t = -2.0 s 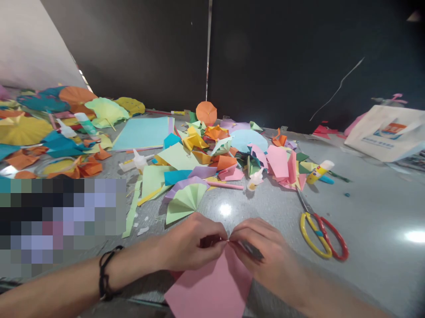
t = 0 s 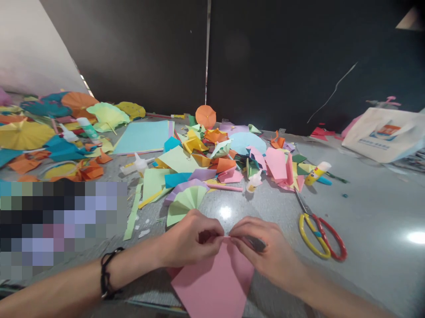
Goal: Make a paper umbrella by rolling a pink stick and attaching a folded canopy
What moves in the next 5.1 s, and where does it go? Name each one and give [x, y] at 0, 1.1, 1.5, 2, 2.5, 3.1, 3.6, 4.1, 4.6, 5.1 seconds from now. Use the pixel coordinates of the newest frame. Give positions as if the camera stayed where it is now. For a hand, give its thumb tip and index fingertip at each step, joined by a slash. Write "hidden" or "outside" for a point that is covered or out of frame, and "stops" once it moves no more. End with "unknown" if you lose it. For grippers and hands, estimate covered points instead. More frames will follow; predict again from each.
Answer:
pink paper sheet: [215, 278] [215, 278] [215, 276] [215, 275] [217, 275] [218, 275] [218, 269] [218, 269] [215, 274] [215, 278]
left hand: [218, 241]/[221, 248] [223, 243]/[221, 250] [219, 239]/[220, 247] [217, 240]/[220, 247] [222, 242]/[222, 248] [221, 242]/[220, 250] [219, 234]/[217, 244] [226, 234]/[216, 247] [226, 236]/[219, 248] [227, 241]/[220, 252]
right hand: [231, 239]/[227, 243] [235, 238]/[233, 244] [236, 236]/[230, 242] [234, 238]/[228, 240] [236, 239]/[228, 245] [235, 237]/[226, 244] [238, 230]/[235, 234] [236, 232]/[234, 236] [234, 236]/[230, 237] [235, 238]/[230, 241]

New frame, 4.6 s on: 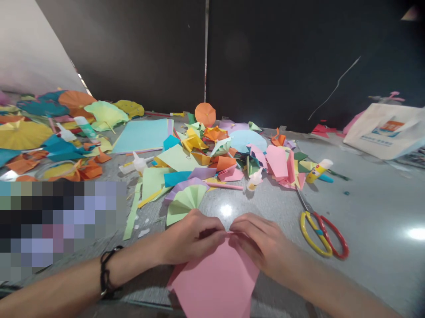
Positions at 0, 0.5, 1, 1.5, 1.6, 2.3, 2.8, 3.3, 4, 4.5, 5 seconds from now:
pink paper sheet: [216, 274] [215, 278] [216, 282] [215, 284] [215, 285] [214, 288] [215, 289] [216, 291] [215, 289] stops
left hand: [226, 235]/[219, 248] [228, 240]/[221, 252] [226, 239]/[219, 250] [222, 240]/[216, 254] [221, 239]/[216, 253] [220, 242]/[216, 255] [223, 248]/[219, 258] [223, 252]/[215, 261] [221, 249]/[212, 259] [220, 246]/[214, 257] [221, 246]/[217, 255]
right hand: [234, 235]/[230, 236] [236, 237]/[230, 240] [238, 239]/[229, 239] [239, 239]/[227, 237] [238, 241]/[226, 238] [236, 242]/[225, 238] [233, 242]/[229, 244] [233, 242]/[232, 250] [235, 242]/[229, 247] [233, 241]/[227, 244] [235, 242]/[226, 245]

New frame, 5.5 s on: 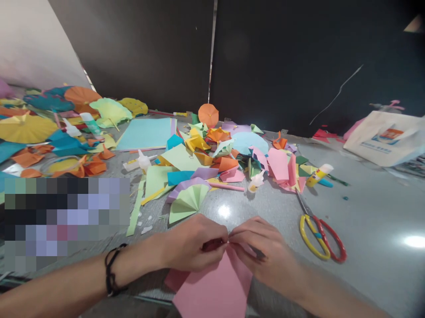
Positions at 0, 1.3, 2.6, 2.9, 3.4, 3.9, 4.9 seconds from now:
pink paper sheet: [215, 286] [211, 282] [212, 279] [212, 279] [211, 276] [211, 274] [213, 281]
left hand: [221, 247]/[218, 255] [225, 250]/[219, 255] [221, 248]/[219, 254] [229, 248]/[219, 251] [221, 242]/[218, 249] [229, 240]/[221, 250] [224, 246]/[219, 255]
right hand: [234, 242]/[228, 245] [234, 243]/[230, 249] [237, 240]/[236, 248] [237, 241]/[237, 248] [236, 239]/[236, 244] [236, 238]/[235, 244] [236, 241]/[232, 247]

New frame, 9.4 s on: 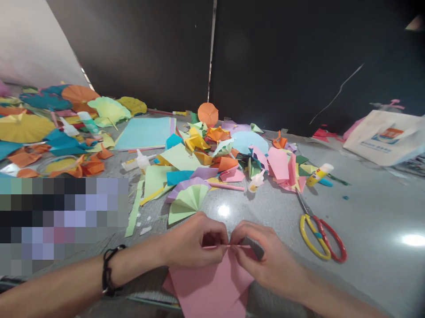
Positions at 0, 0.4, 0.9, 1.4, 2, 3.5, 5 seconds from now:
pink paper sheet: [212, 281] [211, 281] [212, 279] [210, 281] [213, 278] [217, 273] [217, 270]
left hand: [218, 255]/[220, 258] [219, 253]/[220, 258] [224, 253]/[221, 258] [220, 254]/[221, 260] [226, 252]/[222, 258] [221, 246]/[218, 252] [225, 248]/[219, 254]

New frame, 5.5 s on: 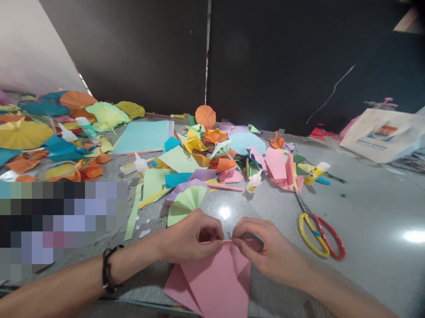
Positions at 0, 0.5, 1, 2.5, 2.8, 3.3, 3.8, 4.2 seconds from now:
pink paper sheet: [216, 270] [216, 270] [217, 271] [215, 270] [215, 270] [215, 267] [215, 268] [219, 251]
left hand: [222, 247]/[217, 252] [219, 248]/[217, 253] [218, 248]/[216, 254] [221, 253]/[216, 256] [222, 253]/[216, 256] [224, 249]/[218, 253] [225, 249]/[218, 253] [223, 235]/[218, 242]
right hand: [237, 242]/[235, 248] [239, 244]/[237, 248] [234, 243]/[235, 254] [239, 248]/[232, 257] [239, 248]/[231, 256] [238, 246]/[231, 256] [238, 245]/[228, 254] [238, 225]/[238, 232]

